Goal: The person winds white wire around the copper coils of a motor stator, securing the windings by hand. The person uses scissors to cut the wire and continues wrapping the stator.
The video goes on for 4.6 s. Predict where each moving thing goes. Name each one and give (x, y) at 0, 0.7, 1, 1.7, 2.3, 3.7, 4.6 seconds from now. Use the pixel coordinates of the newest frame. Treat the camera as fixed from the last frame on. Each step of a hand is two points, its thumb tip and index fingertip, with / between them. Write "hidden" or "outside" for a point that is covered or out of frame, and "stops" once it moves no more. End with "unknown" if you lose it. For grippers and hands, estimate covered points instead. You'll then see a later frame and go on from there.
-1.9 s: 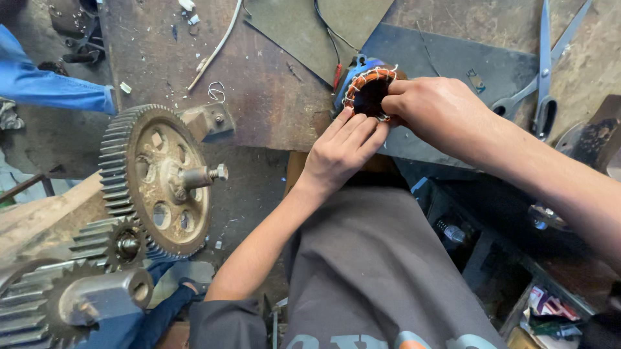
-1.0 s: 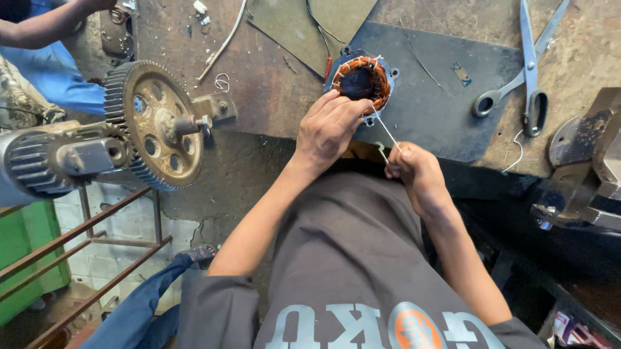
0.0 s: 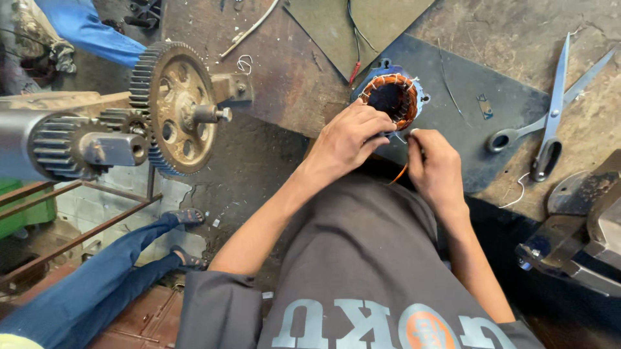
motor stator with copper coils: (389, 99) (392, 98) (394, 93) (394, 85) (394, 86) (399, 95) (402, 89)
long white lacing wire: (401, 138) (397, 135) (387, 129) (440, 145) (468, 134) (470, 133) (440, 126)
copper wire needle: (399, 174) hidden hidden hidden (541, 132) hidden hidden
left hand: (384, 142)/(390, 128) (388, 135)/(393, 123) (384, 126)/(391, 117) (378, 124)/(387, 117) (385, 123)/(388, 120) stops
right hand: (411, 138)/(412, 133) (402, 140)/(416, 148) (392, 136)/(397, 132) (496, 170)/(487, 174) (545, 152)/(547, 138) (515, 137)/(520, 131) (423, 113)/(426, 106)

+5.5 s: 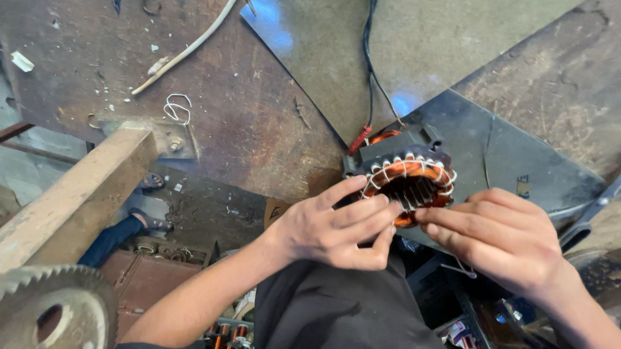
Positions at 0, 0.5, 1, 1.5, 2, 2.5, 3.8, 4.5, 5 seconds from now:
motor stator with copper coils: (408, 181) (409, 170) (404, 189) (402, 228) (399, 226) (392, 230) (400, 216) (383, 237) (386, 232)
long white lacing wire: (458, 269) (446, 268) (435, 268) (394, 257) (379, 274) (359, 276) (397, 250) (394, 261) (399, 251)
left hand: (381, 228)/(373, 237) (374, 214)/(363, 224) (380, 233)/(379, 242) (378, 251)/(388, 260) (372, 244)/(380, 254) (362, 250)/(369, 255) (365, 249)/(376, 251) (369, 256)/(381, 263) (363, 252)/(375, 250)
right hand: (432, 236)/(435, 222) (425, 227)/(426, 213) (443, 255)/(422, 228) (401, 261)/(406, 264) (433, 297)/(456, 295) (379, 260)/(384, 261) (425, 291)/(409, 265) (394, 269)/(387, 259) (380, 258)/(388, 252)

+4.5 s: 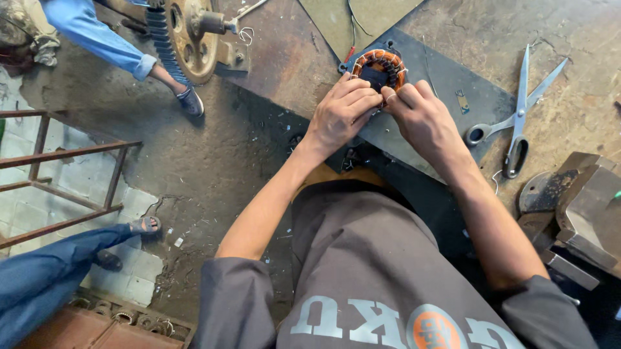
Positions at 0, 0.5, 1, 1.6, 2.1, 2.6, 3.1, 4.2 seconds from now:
motor stator with copper coils: (377, 74) (379, 73) (379, 79) (374, 82) (386, 85) (389, 91) (391, 85) (388, 89)
long white lacing wire: (388, 98) (390, 90) (390, 95) (426, 127) (417, 125) hidden hidden (383, 128)
copper wire needle: hidden hidden hidden (480, 141) hidden hidden hidden (390, 123)
left hand: (371, 112)/(380, 98) (367, 113)/(375, 95) (368, 119)/(377, 94) (358, 117)/(372, 107) (377, 117)/(386, 114) (376, 120)/(378, 118) (378, 109)/(371, 118) (373, 121)/(382, 115)
right hand: (390, 111)/(383, 91) (379, 105)/(383, 85) (382, 114)/(386, 100) (503, 158)/(504, 148) (411, 111)/(407, 96) (414, 115)/(402, 100) (408, 112)/(398, 96) (387, 139)/(400, 125)

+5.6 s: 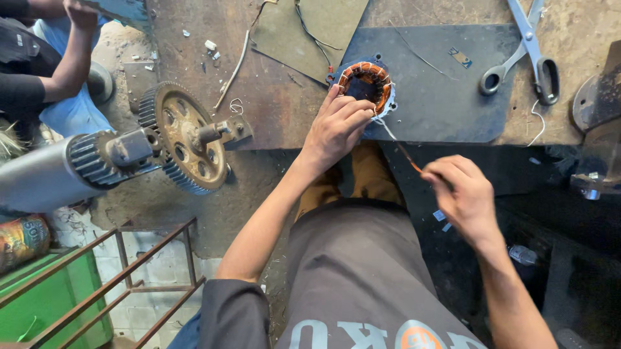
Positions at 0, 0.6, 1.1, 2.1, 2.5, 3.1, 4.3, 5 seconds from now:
motor stator with copper coils: (365, 89) (362, 89) (357, 93) (361, 99) (353, 100) (344, 103) (348, 88) (349, 85)
long white lacing wire: (386, 128) (371, 131) (367, 120) (368, 140) (396, 136) (374, 124) (364, 122) (390, 103)
copper wire needle: (411, 161) hidden hidden hidden hidden hidden hidden (428, 90)
left hand: (364, 123)/(371, 113) (359, 124)/(364, 112) (359, 125)/(362, 116) (359, 130)/(363, 119) (364, 130)/(361, 124) (353, 128)/(351, 123) (352, 123)/(352, 112) (351, 118)/(353, 105)
right hand: (429, 173)/(432, 168) (375, 118)/(372, 106) (361, 143)/(376, 130) (372, 146)/(381, 153) (423, 141)/(428, 143) (462, 132)/(470, 120) (368, 131)/(370, 125) (451, 85)/(441, 74)

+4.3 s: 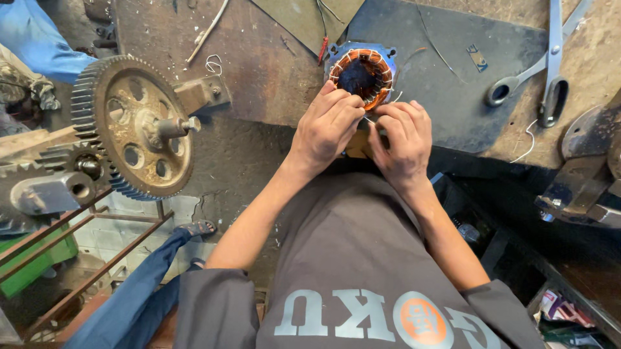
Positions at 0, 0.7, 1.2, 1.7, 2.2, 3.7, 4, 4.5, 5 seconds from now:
motor stator with copper coils: (361, 77) (362, 69) (363, 69) (362, 64) (374, 73) (372, 79) (381, 88) (383, 85) (394, 82)
long white lacing wire: (373, 120) (406, 99) (386, 103) (396, 108) (397, 118) (386, 100) (388, 124) (386, 119) (390, 128)
copper wire needle: hidden (455, 99) hidden hidden hidden (407, 123) (406, 128) hidden hidden
left hand: (358, 119)/(360, 110) (358, 111)/(363, 98) (357, 112)/(360, 104) (355, 106)/(354, 102) (365, 115)/(373, 101) (369, 119)/(374, 107) (370, 124)/(373, 116) (369, 123)/(385, 113) (386, 115)/(397, 108)
right hand: (374, 127)/(379, 124) (483, 92)/(476, 80) (396, 86)/(382, 77) (403, 94)/(368, 84) (408, 115)/(382, 83) (421, 135)/(430, 134) (452, 120)/(448, 120) (385, 127)/(398, 118) (491, 97)/(498, 104)

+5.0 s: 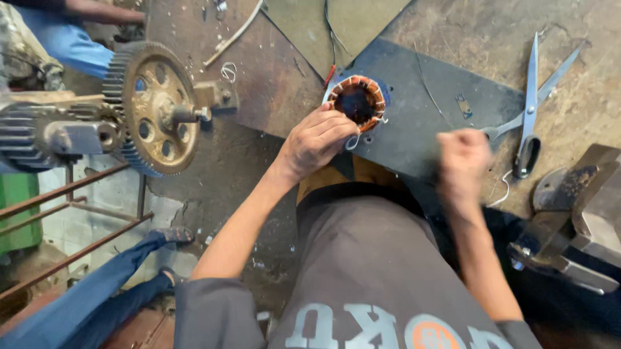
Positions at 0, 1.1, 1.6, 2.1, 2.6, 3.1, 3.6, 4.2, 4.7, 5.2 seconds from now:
motor stator with copper coils: (356, 103) (347, 103) (345, 93) (345, 88) (345, 82) (345, 89) (340, 88) (340, 89) (338, 97) (343, 98)
long white lacing wire: (352, 142) (356, 129) (349, 125) (352, 125) (359, 125) (349, 116) (356, 120) (357, 129) (356, 133) (389, 127)
short white wire piece: (506, 190) (506, 190) (506, 190) (506, 190) (506, 190) (506, 190) (506, 190) (506, 190) (506, 190) (495, 148)
left hand: (350, 132)/(358, 125) (341, 132)/(348, 125) (343, 131)/(348, 116) (348, 122)/(347, 113) (348, 116)/(349, 106) (348, 123)/(347, 103) (349, 124)/(341, 104) (347, 123)/(345, 107) (340, 132)/(344, 121) (359, 126)/(360, 114)
right hand: (444, 124)/(450, 131) (345, 152)/(362, 138) (361, 138)/(361, 119) (364, 138)/(367, 133) (374, 143)/(371, 135) (355, 126)/(355, 111) (375, 133)/(380, 127) (394, 123)/(390, 118) (381, 121)/(379, 115) (490, 153)/(498, 154)

